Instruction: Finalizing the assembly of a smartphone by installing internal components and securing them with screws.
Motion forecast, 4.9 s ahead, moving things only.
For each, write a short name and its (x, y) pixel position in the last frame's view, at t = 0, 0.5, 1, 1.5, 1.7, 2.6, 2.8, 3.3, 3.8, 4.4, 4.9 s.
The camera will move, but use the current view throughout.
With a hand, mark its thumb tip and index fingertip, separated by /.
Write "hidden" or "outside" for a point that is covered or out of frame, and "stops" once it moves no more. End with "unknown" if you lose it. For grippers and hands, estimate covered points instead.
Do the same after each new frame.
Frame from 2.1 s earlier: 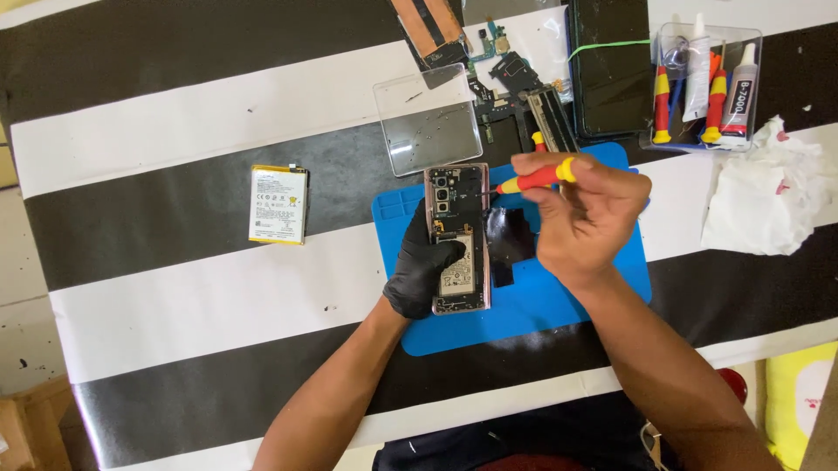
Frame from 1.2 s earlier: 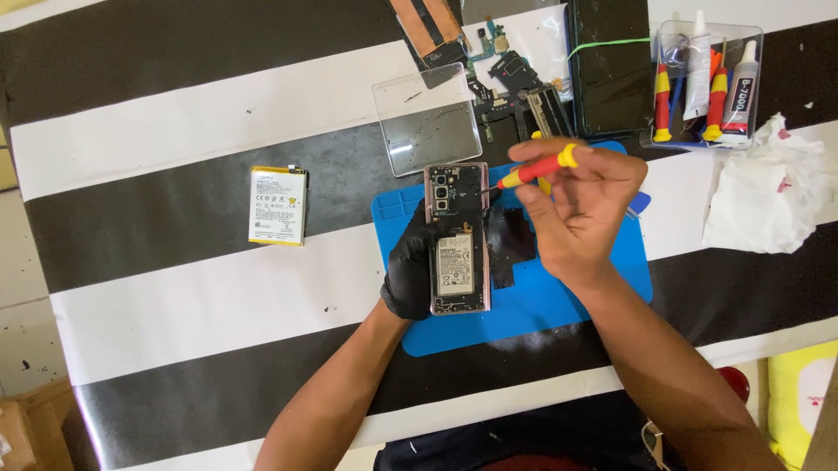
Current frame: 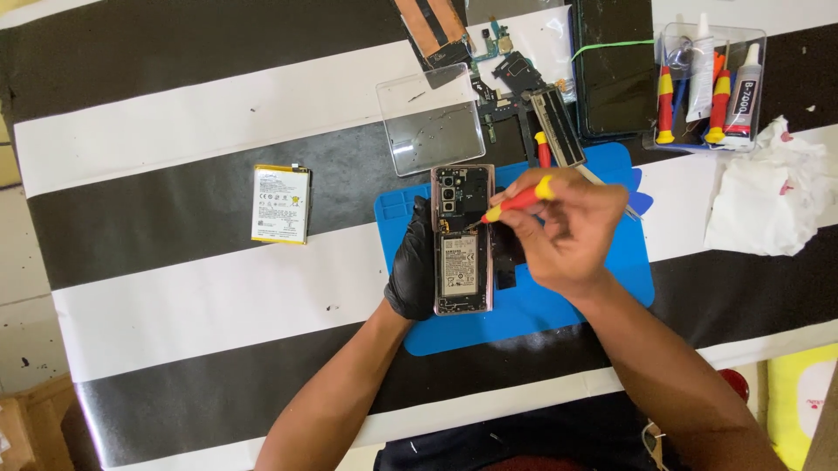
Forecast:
red and yellow screwdriver: (517, 201) (597, 147) (598, 142) (538, 196) (523, 209) (520, 213) (520, 213) (522, 212) (557, 193) (524, 212) (517, 219)
left hand: (382, 211)/(409, 196) (424, 198)/(468, 179) (420, 206)/(469, 191) (424, 209)/(473, 203) (435, 186)/(482, 202) (433, 196)/(477, 197) (431, 192)/(479, 195) (421, 183)/(479, 193) (478, 237)/(447, 185) (480, 233)/(451, 179) (476, 227)/(456, 176)
right hand: (508, 210)/(559, 179) (582, 150)/(642, 111) (587, 147)/(647, 116) (529, 206)/(583, 184) (515, 217)/(562, 180) (507, 219)/(558, 192) (509, 219)/(561, 193) (512, 217)/(571, 190) (542, 195)/(615, 181) (513, 220)/(570, 194) (504, 225)/(553, 202)

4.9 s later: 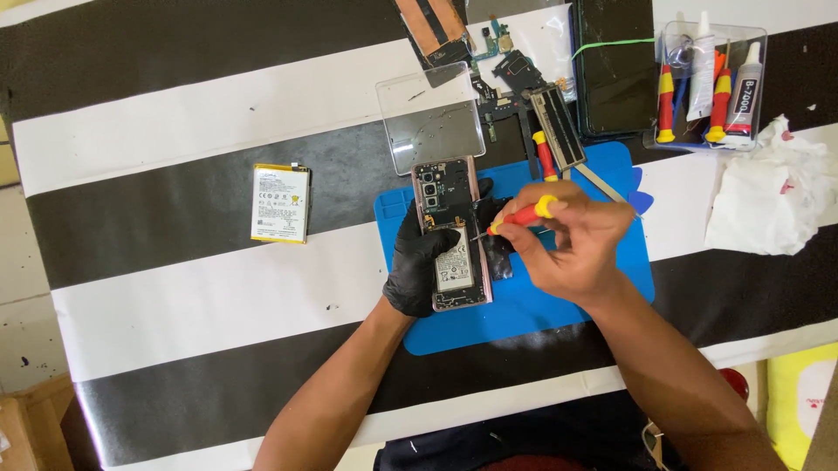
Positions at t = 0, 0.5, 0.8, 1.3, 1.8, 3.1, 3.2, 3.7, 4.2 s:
red and yellow screwdriver: (520, 217) (511, 228) (504, 229) (505, 227) (511, 218) (503, 216) (506, 217) (505, 217) (573, 170)
left hand: (478, 225)/(457, 173) (479, 227)/(456, 174) (481, 226)/(455, 176) (476, 234)/(444, 178) (478, 240)/(442, 179) (489, 233)/(447, 167) (486, 231)/(451, 173) (489, 231)/(448, 178) (485, 240)/(469, 189)
right hand: (506, 223)/(556, 199) (495, 245)/(520, 228) (499, 238)/(517, 224) (503, 243)/(528, 229) (513, 227)/(540, 205) (506, 223)/(523, 196) (500, 231)/(526, 198) (494, 230)/(522, 197) (562, 178)/(639, 157)

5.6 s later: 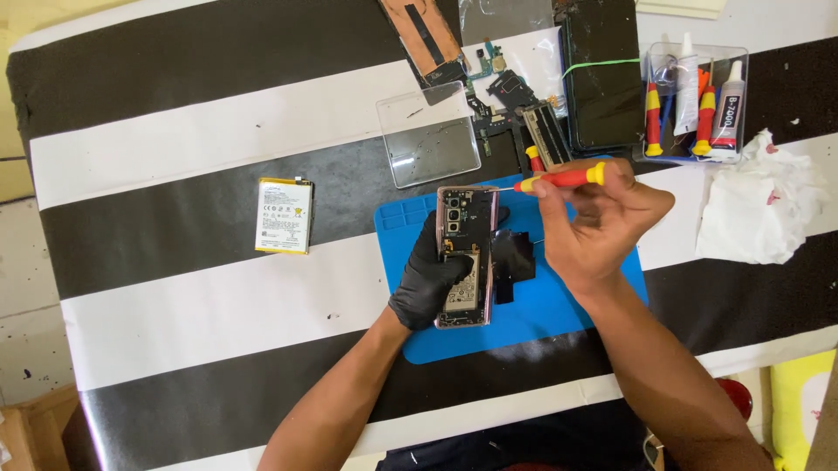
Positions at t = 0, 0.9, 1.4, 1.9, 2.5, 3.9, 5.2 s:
red and yellow screwdriver: (558, 181) (553, 188) (554, 179) (555, 180) (554, 183) (575, 181) (540, 192)
left hand: (482, 277)/(452, 202) (484, 264)/(464, 199) (488, 267)/(474, 206) (481, 258)/(470, 203) (484, 258)/(476, 200) (483, 264)/(482, 207) (482, 266)/(487, 213)
right hand: (541, 185)/(611, 172) (540, 194)/(597, 178) (530, 194)/(598, 167) (543, 191)/(602, 167) (536, 196)/(601, 167) (543, 187)/(644, 156) (522, 202)/(584, 179)

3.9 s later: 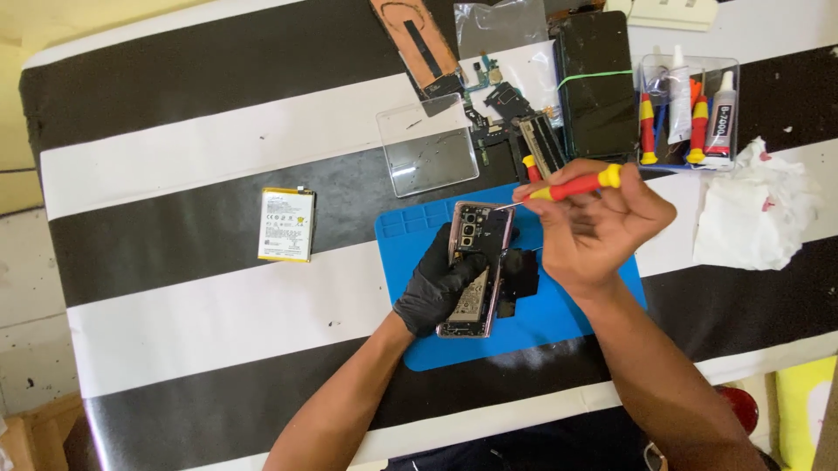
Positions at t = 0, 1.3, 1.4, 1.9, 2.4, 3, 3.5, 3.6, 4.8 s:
red and yellow screwdriver: (567, 188) (534, 200) (537, 197) (540, 191) (529, 198) (535, 201) (533, 199) (534, 197) (539, 189)
right hand: (537, 195)/(632, 164) (516, 209)/(574, 186) (527, 206)/(576, 184) (524, 201)/(588, 176) (515, 212)/(571, 187) (525, 212)/(572, 193) (533, 203)/(566, 191) (535, 201)/(564, 189) (531, 198)/(570, 180)

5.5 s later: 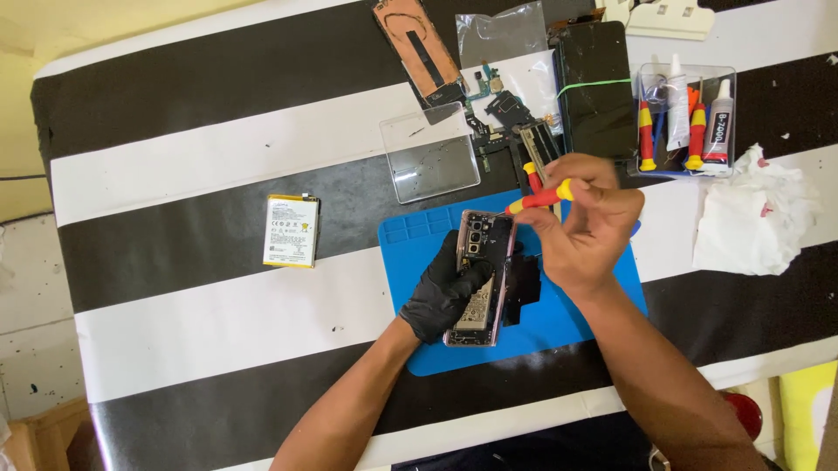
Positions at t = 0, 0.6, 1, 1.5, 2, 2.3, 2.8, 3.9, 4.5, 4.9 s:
red and yellow screwdriver: (538, 199) (536, 195) (533, 197) (539, 195) (539, 197) (535, 201) (533, 202) (520, 216) stops
right hand: (515, 212)/(573, 190) (513, 210)/(568, 186) (517, 209)/(568, 188) (520, 207)/(575, 176) (523, 208)/(585, 177) (518, 210)/(581, 182) (516, 211)/(580, 187) (514, 221)/(555, 212) (518, 213)/(550, 197) (521, 215)/(549, 200)

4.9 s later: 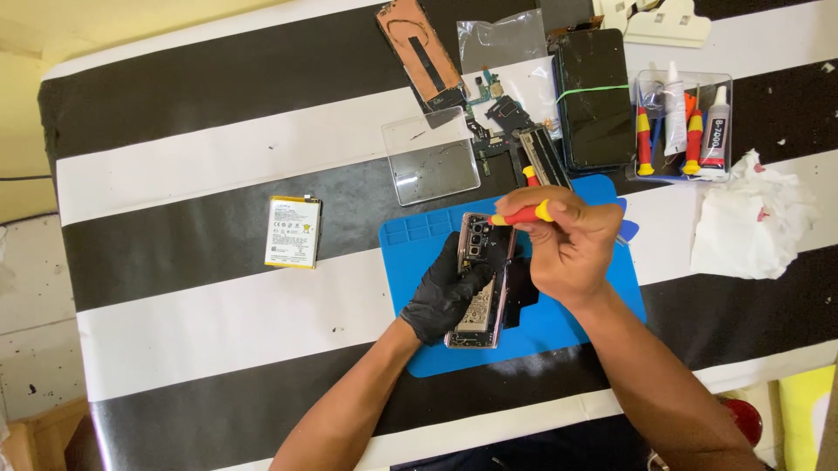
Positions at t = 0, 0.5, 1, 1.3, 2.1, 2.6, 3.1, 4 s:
red and yellow screwdriver: (520, 215) (518, 216) (516, 220) (522, 215) (525, 208) (553, 201) stops
right hand: (521, 218)/(548, 203) (505, 229)/(544, 208) (504, 233)/(554, 215) (514, 223)/(557, 206) (519, 219)/(558, 193) (537, 210)/(598, 184) stops

